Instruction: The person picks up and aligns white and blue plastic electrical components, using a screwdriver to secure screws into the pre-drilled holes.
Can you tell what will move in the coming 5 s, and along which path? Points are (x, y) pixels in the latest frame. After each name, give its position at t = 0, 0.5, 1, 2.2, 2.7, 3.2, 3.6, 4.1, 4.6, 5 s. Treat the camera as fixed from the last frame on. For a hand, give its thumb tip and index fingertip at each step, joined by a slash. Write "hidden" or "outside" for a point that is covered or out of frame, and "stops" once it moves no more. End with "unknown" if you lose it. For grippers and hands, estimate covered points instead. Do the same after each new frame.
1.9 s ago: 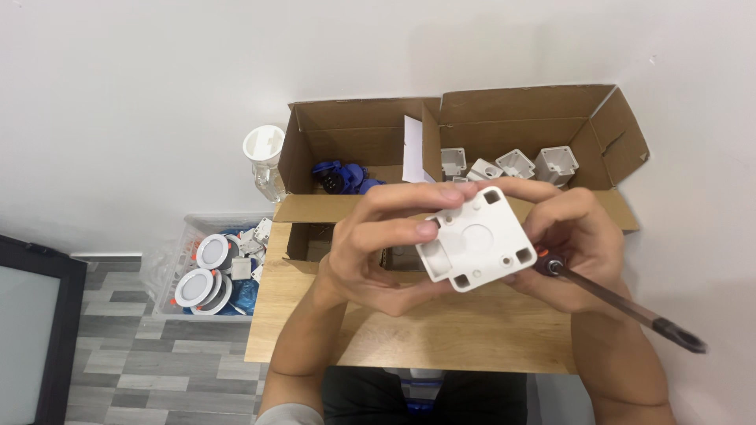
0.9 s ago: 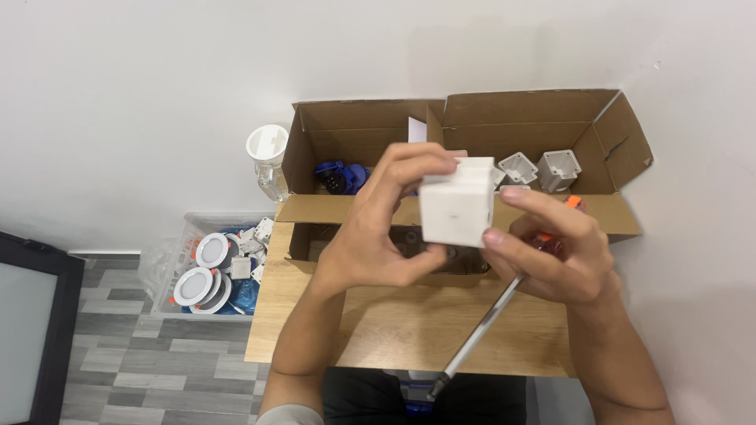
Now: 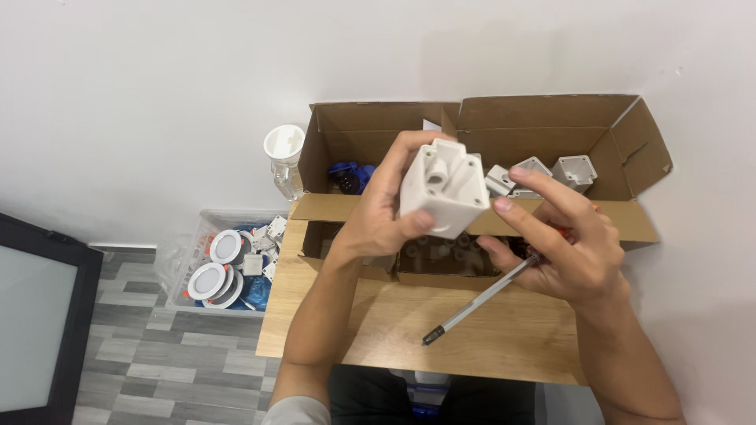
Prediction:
white plastic housing box: (444, 187) (452, 200) (446, 146) (612, 170) hidden hidden hidden hidden hidden hidden
orange-handled screwdriver: (515, 273) (514, 269) (569, 236) (629, 176) (644, 263) outside outside outside outside (500, 321)
white socket box with blue lid: hidden hidden hidden hidden hidden hidden (396, 210) (395, 216) (357, 265) (371, 343)
left hand: (432, 217)/(447, 146) (476, 227)/(469, 155) (433, 158)/(422, 100) (540, 181)/(516, 141) (313, 179)/(310, 173) (380, 207)/(371, 200) (406, 215)/(388, 205) (404, 216)/(386, 214) (365, 276)/(355, 242) (382, 370)/(378, 329)
right hand: (488, 233)/(502, 203) (495, 219)/(507, 199) (558, 185)/(590, 151) (637, 128)/(700, 96) (666, 259)/(679, 228) outside outside outside outside (498, 389)/(500, 375)

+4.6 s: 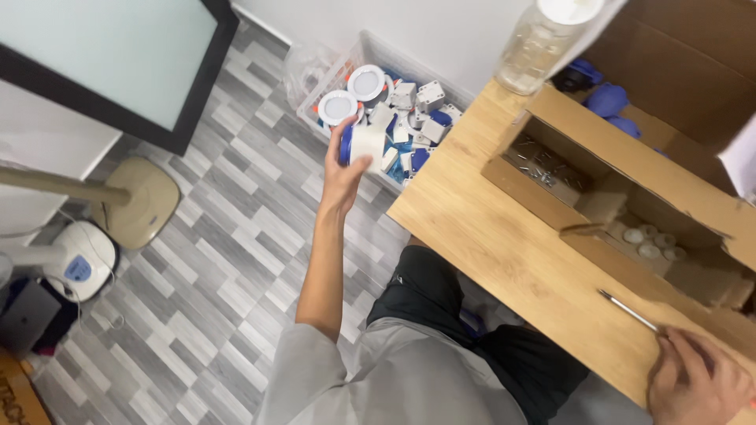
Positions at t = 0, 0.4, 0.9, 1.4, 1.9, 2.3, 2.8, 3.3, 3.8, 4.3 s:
orange-handled screwdriver: (659, 332) (515, 191) stops
white socket box with blue lid: (363, 145) (392, 228) (416, 235) (418, 232) stops
small white threaded plug: hidden (404, 223) (433, 228) (434, 227) (433, 227) (436, 228) stops
left hand: (373, 157)/(356, 118) (406, 253)/(398, 214) (431, 253)/(426, 217) (434, 249)/(429, 215) (429, 240)/(427, 211) stops
right hand: (674, 326)/(667, 332) (522, 258)/(526, 246) (422, 228)/(428, 219) (431, 234)/(420, 208) (429, 227)/(413, 209) (425, 225)/(421, 217) (425, 224)/(423, 215) (422, 222)/(425, 217) (419, 226)/(423, 212) (444, 225)/(434, 225)

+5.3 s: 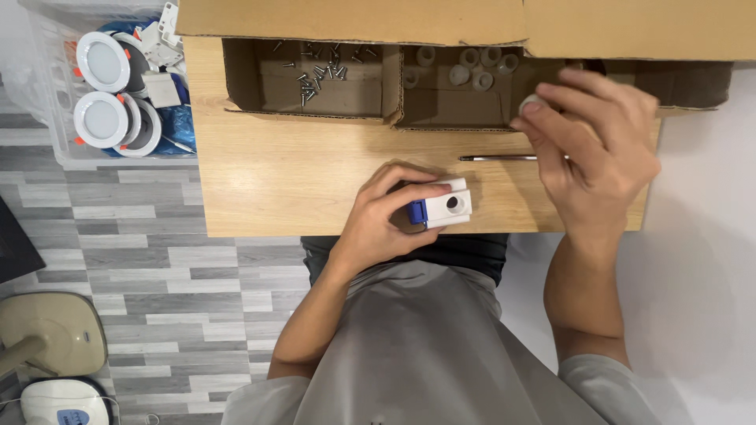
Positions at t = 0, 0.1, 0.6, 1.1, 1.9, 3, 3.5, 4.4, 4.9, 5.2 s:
orange-handled screwdriver: (532, 157) (532, 157) (532, 157) (559, 160) (560, 212) (539, 222) (547, 221) (535, 218) stops
white socket box with blue lid: (442, 205) (442, 205) (444, 203) (440, 206) (415, 198) (418, 185) stops
small white threaded plug: (530, 106) (536, 99) (499, 119) stops
left hand: (446, 221)/(447, 191) (447, 220)/(447, 190) (436, 226)/(448, 183) (407, 233)/(460, 207) (426, 222)/(407, 206) (429, 213)/(409, 189) stops
right hand: (518, 105)/(527, 110) (537, 96)/(531, 105) (618, 175)/(608, 153) (593, 173)/(596, 154) (623, 230)/(621, 218) (604, 227)/(589, 220) (614, 231)/(597, 220) (579, 231)/(583, 216) (587, 210)/(570, 214) (574, 233)/(585, 225)

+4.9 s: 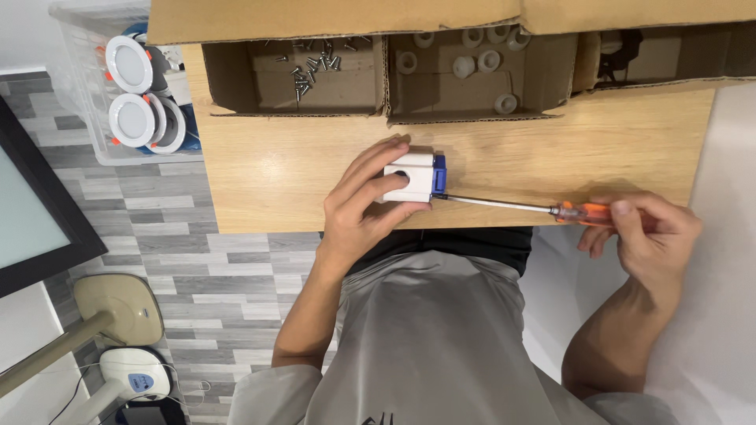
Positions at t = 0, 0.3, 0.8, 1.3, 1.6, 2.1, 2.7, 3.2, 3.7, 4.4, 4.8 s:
right hand: (617, 200)/(599, 204) (602, 225)/(616, 217) (603, 216)/(602, 203) (615, 194)/(592, 200) (601, 223)/(615, 207) (606, 212)/(603, 201) (604, 210)/(601, 202) (616, 209)/(601, 209) (607, 231)/(609, 195) (612, 206)/(595, 210) (587, 226)/(610, 217)

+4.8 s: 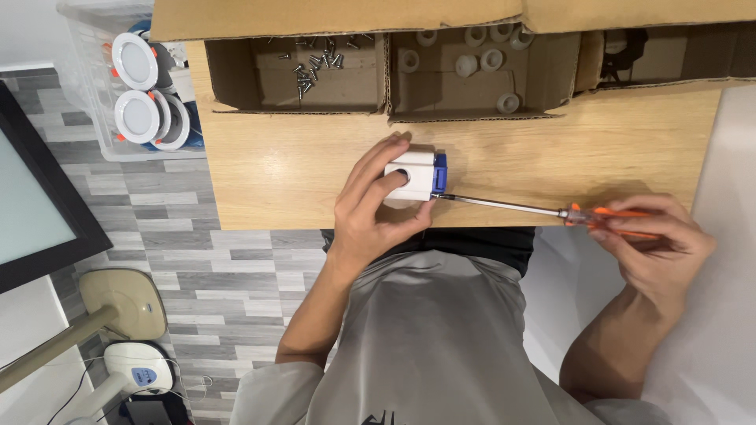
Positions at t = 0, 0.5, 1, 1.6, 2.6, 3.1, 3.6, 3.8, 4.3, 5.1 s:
orange-handled screwdriver: (558, 213) (554, 216) (572, 219) (589, 203) (565, 211) (560, 211) stops
small silver screw: (435, 196) (433, 193) (443, 194) (361, 74) stops
left hand: (435, 195)/(406, 183) (434, 191)/(403, 175) (441, 200)/(439, 196) (413, 193)/(390, 175) (447, 207)/(437, 178) (444, 198)/(437, 178) stops
right hand: (590, 228)/(612, 219) (616, 222)/(608, 212) (643, 244)/(639, 224) (642, 239)/(662, 219) (651, 230)/(640, 212) (642, 228)/(633, 211) (613, 225)/(612, 206) (596, 239)/(617, 221) (603, 220)/(606, 207) (600, 226)/(616, 212)

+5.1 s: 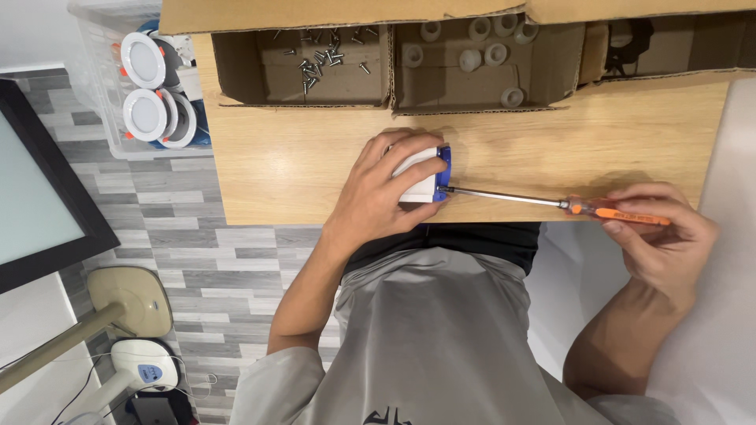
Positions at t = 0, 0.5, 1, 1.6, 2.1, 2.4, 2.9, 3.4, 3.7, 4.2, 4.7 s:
orange-handled screwdriver: (559, 203) (557, 207) (553, 206) (560, 207) (560, 204) (558, 205) (565, 204) (564, 206) (563, 206) (573, 208) (581, 208)
small silver screw: (441, 188) (441, 188) (440, 188) (441, 188) (439, 187) (438, 186) (439, 187) (439, 186) (440, 185) (454, 188) (365, 102)
left hand: (447, 189)/(441, 167) (449, 190)/(443, 167) (450, 189)/(442, 166) (454, 202)/(444, 165) (440, 188)/(445, 166) (443, 186)/(444, 164) (439, 186)/(446, 163) (441, 185)/(444, 165) (443, 186)/(445, 168) (449, 183)/(448, 187) (360, 104)/(353, 103)
right hand: (605, 220)/(622, 206) (608, 211)/(611, 199) (622, 193)/(598, 206) (654, 233)/(619, 184) (604, 223)/(617, 216) (628, 194)/(604, 197) (597, 239)/(619, 205) (604, 229)/(615, 226) (619, 215)/(616, 198) (636, 228)/(631, 206) (649, 233)/(642, 209)

